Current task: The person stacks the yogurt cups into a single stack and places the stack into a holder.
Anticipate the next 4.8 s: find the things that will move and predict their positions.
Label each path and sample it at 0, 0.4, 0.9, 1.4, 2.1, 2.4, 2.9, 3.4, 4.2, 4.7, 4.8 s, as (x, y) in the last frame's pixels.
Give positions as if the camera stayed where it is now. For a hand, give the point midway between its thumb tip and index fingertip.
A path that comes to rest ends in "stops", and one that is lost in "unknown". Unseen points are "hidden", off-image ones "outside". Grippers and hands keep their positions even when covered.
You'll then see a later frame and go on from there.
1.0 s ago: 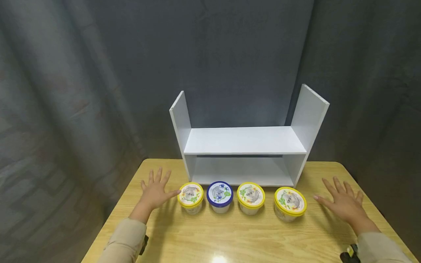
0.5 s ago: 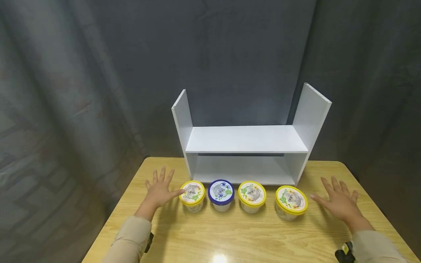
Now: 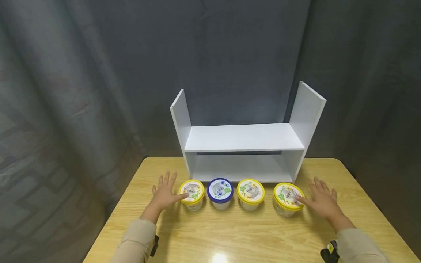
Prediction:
yogurt cup with yellow lid: (192, 195) (192, 195) (192, 195) (193, 194) (192, 190) (199, 187) (211, 183) (236, 181) (264, 178) (278, 180) (282, 181)
left hand: (183, 185) (188, 191) (190, 195) (190, 195) (189, 191) (196, 187) (209, 182) (235, 179) (264, 175) (279, 177) (283, 178)
right hand: (307, 190) (300, 196) (300, 201) stops

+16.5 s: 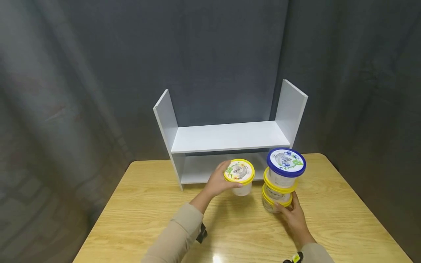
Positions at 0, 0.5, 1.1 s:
yogurt cup with yellow lid: (240, 176) (243, 165) (251, 146)
left hand: (240, 173) (241, 160) (250, 141)

